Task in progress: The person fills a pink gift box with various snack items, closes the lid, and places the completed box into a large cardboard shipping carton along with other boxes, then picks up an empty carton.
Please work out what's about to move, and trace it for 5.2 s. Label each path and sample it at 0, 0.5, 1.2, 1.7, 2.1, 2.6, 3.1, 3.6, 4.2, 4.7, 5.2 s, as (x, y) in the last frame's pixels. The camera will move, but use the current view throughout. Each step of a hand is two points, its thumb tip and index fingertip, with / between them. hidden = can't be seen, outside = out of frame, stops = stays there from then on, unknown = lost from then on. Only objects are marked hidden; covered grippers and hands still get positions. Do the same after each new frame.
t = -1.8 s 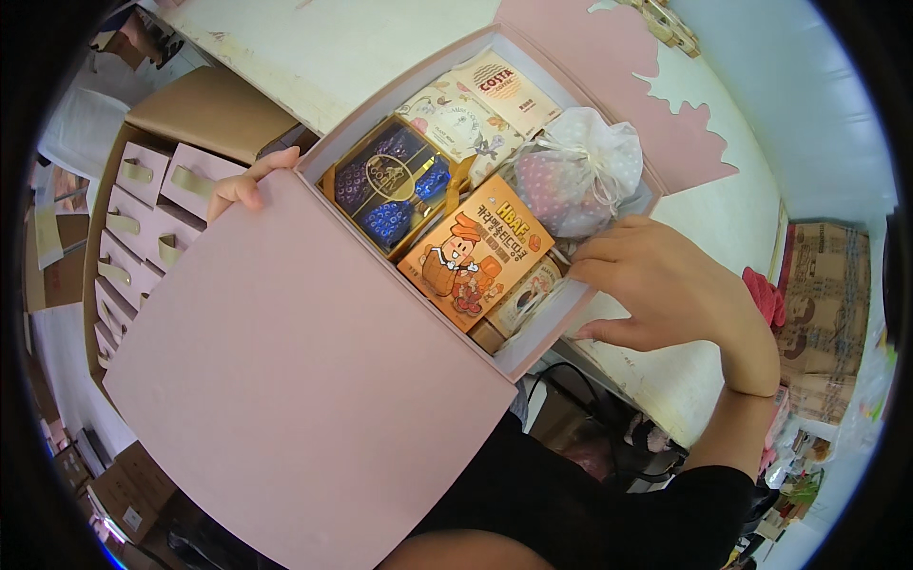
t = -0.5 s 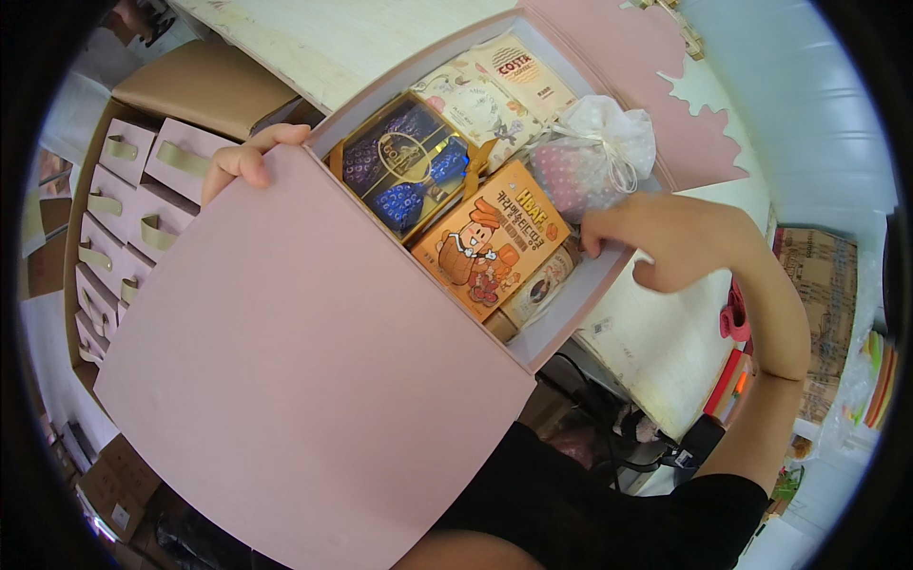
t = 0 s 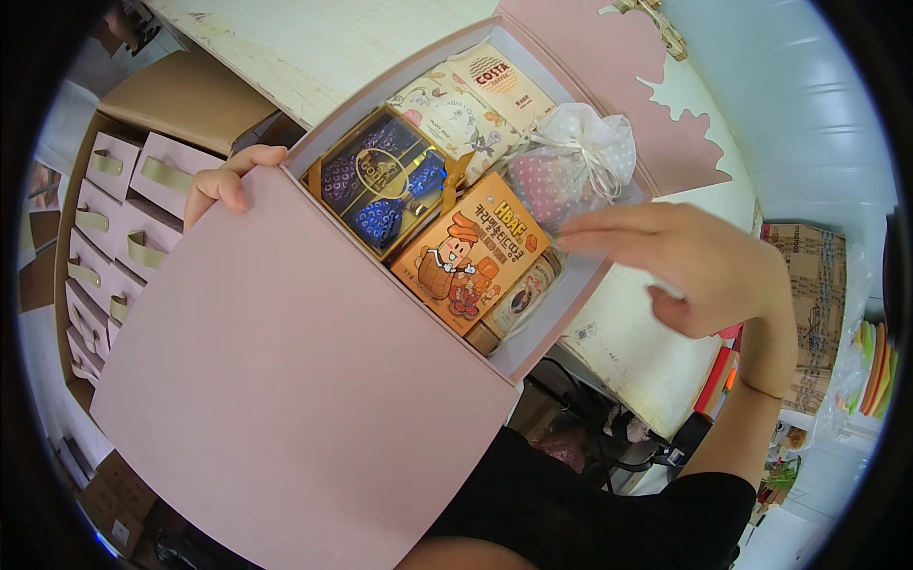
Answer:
pink gift box: (456, 208) (462, 208) (462, 207) (459, 208) (448, 209) (442, 213) (444, 214) (438, 214) (434, 219) (430, 219) (440, 217)
white organza pouch with pink dotted item: (568, 168) (579, 174) (577, 173) (579, 172) (563, 169) (565, 185) (585, 196) (577, 191) (596, 192) (639, 192) (709, 178)
left hand: (232, 245)/(240, 207) (236, 234)/(245, 201) (239, 235)/(248, 199) (236, 244)/(248, 205) (235, 255)/(257, 208) (228, 234)/(265, 201) (234, 238)/(264, 201) (226, 232)/(263, 203) (230, 228)/(266, 199) (229, 228)/(269, 200) (238, 222)/(275, 198)
right hand: (653, 284)/(592, 247) (648, 269)/(621, 231) (680, 256)/(626, 231) (658, 256)/(632, 241) (654, 224)/(588, 195) (581, 192)/(547, 172) (636, 199)/(571, 161) (605, 211)/(553, 154) (595, 224)/(565, 158) (660, 215)/(620, 138) (744, 222)/(662, 47)

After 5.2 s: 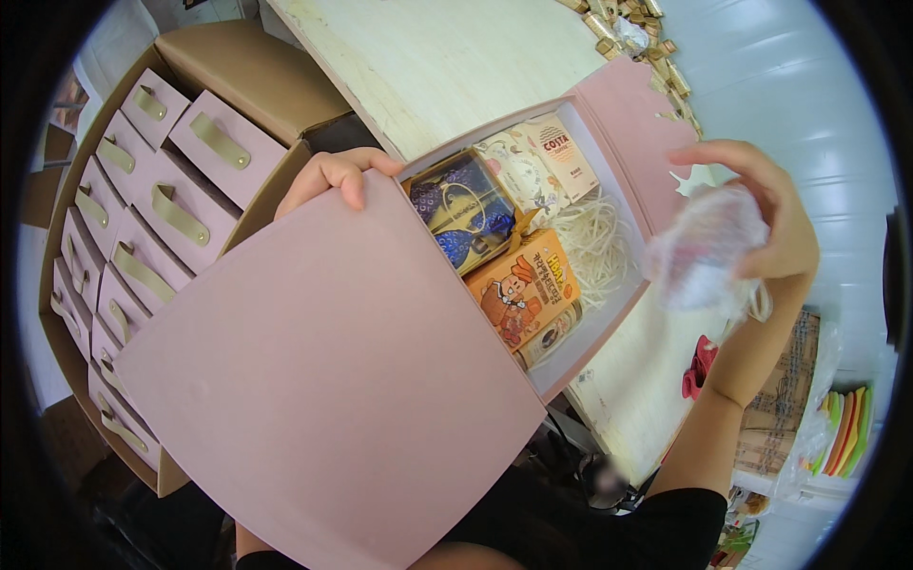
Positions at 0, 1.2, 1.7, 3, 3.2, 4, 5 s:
white organza pouch with pink dotted item: (708, 251) (608, 254) (614, 264) (589, 247) (582, 249) (584, 248) (603, 241)
left hand: (332, 215)/(358, 202) (323, 220)/(347, 203) (321, 220)/(342, 206) (323, 229)/(341, 202) (318, 226)/(339, 201) (321, 240)/(330, 207) (319, 226)/(342, 204)
right hand: (730, 282)/(693, 152) (591, 231)/(566, 214) (605, 243)/(557, 228) (614, 248)/(593, 215) (601, 244)/(573, 211) (621, 250)/(604, 233) (566, 135)/(552, 120)

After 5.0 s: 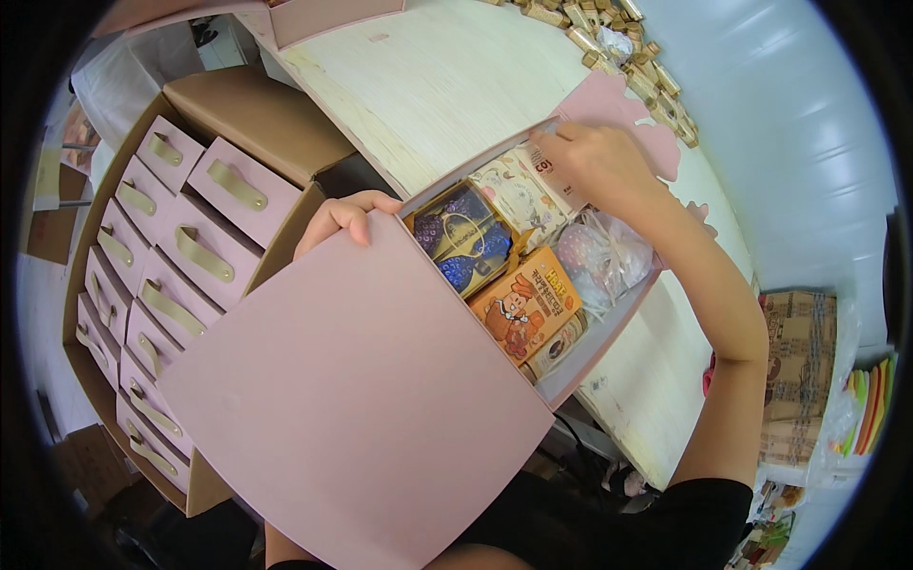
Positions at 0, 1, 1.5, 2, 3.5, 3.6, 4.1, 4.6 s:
pink gift box: (516, 262) (537, 263) (523, 267) (526, 267) stops
left hand: (342, 256)/(361, 237) (360, 254)/(362, 231) (352, 261)/(360, 233) (356, 255)/(363, 231) (353, 257)/(340, 254) (342, 267)/(338, 260) (321, 273)/(332, 260) (325, 269)/(333, 257)
right hand: (564, 157)/(549, 144) (633, 474)/(613, 475) (595, 210)/(595, 204) (684, 178)/(688, 193) (583, 345)/(570, 340) (580, 351)/(561, 351) (599, 354)/(590, 356) (583, 362)/(568, 366)

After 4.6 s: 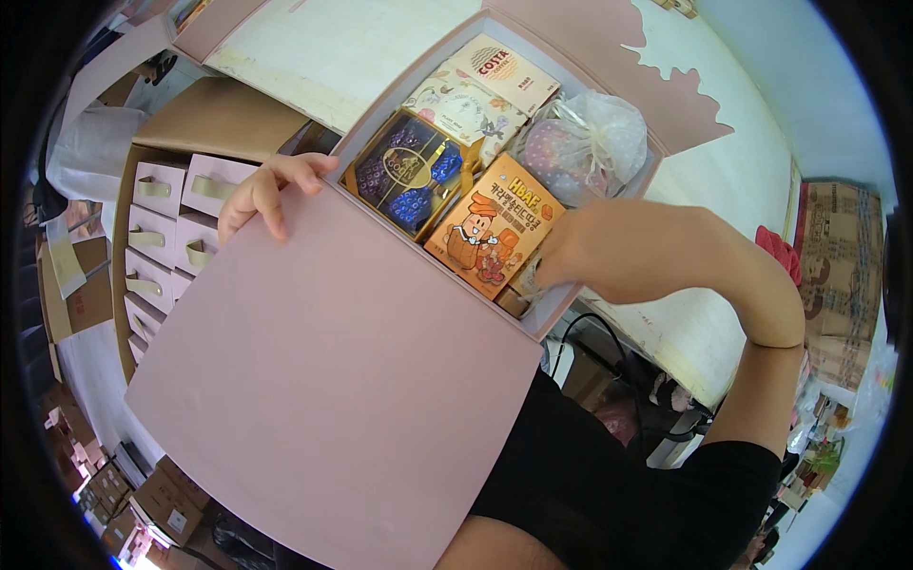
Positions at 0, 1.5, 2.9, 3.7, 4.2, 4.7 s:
pink gift box: (485, 180) (511, 158) (256, 127) (178, 211) (102, 275) (126, 391)
left hand: (270, 258)/(279, 241) (418, 146)/(441, 69) (171, 292)/(168, 215) (244, 417)/(244, 410) (182, 356)/(191, 374) (183, 335)/(183, 341)
right hand: (583, 278)/(568, 285) (676, 150)/(658, 111) (369, 13)/(353, 19) (119, 176)/(152, 174) (51, 296)/(60, 243) (98, 388)/(114, 429)

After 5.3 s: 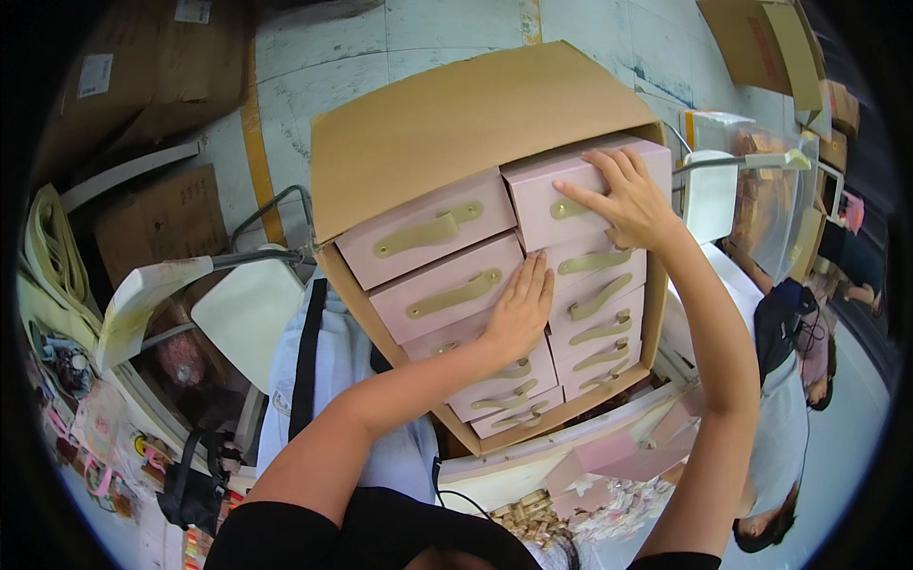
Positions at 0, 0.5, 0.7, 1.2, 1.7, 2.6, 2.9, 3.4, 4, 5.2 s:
pink gift box: (585, 192) (574, 163) (566, 140) (556, 126) (575, 132) (657, 133) (660, 123) (668, 99) (742, 24) outside
cardboard carton of pink boxes: (506, 271) (506, 271) (501, 258) (499, 241) (502, 234) (521, 209) (526, 202) (548, 170) (654, 36) (676, 6)
left hand: (538, 312)/(546, 277) (343, 308)/(329, 280) (326, 259)/(295, 236) (365, 268)/(362, 260) (371, 241)/(370, 219) (419, 97)/(431, 69) (394, 222)/(377, 154) (412, 192)/(409, 118) outside outside
right hand: (614, 216)/(558, 186) (567, 361)/(578, 339) (509, 425)/(531, 418) (487, 408)/(496, 393) (478, 414)/(488, 401) (395, 384)/(390, 382) (512, 378)/(510, 368) (557, 345)/(551, 340) (669, 167)/(649, 157) (712, 135)/(711, 135)

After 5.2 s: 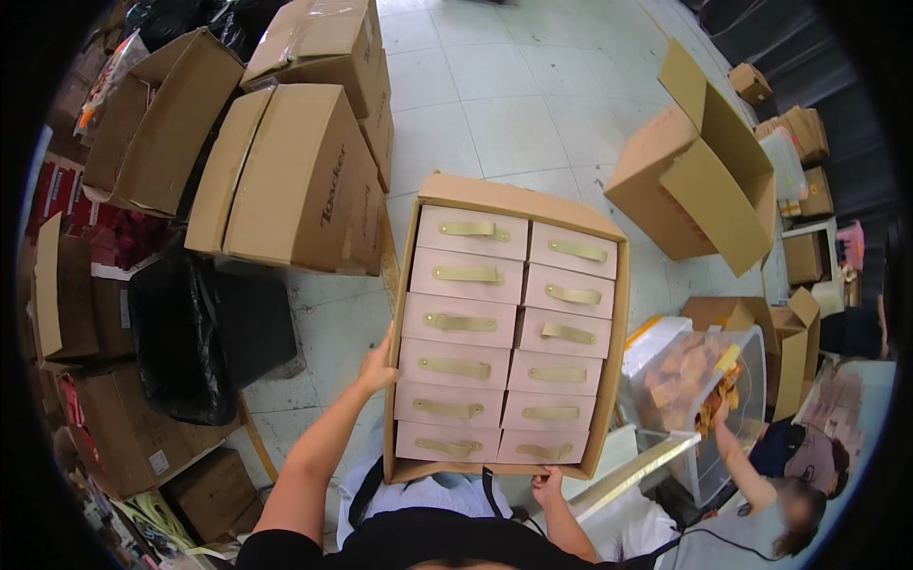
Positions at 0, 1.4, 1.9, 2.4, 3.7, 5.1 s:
pink gift box: (573, 251) (586, 76) (594, 20) outside (557, 16) (557, 16)
cardboard carton of pink boxes: (509, 331) (534, 188) (549, 109) (549, 64) stops
empty cardboard carton: (695, 171) (695, 171) (695, 171) (695, 171) (706, 188) (524, 320)
left hand: (393, 371)/(391, 320) (445, 121)/(451, 103) (479, 34)/(482, 29) outside (491, 77)/(491, 80) (377, 231)/(410, 213)
right hand: (548, 465)/(545, 467) (600, 266)/(592, 269) (604, 148)/(595, 150) (620, 75)/(611, 79) (714, 188)/(713, 187) (434, 491)/(420, 475)

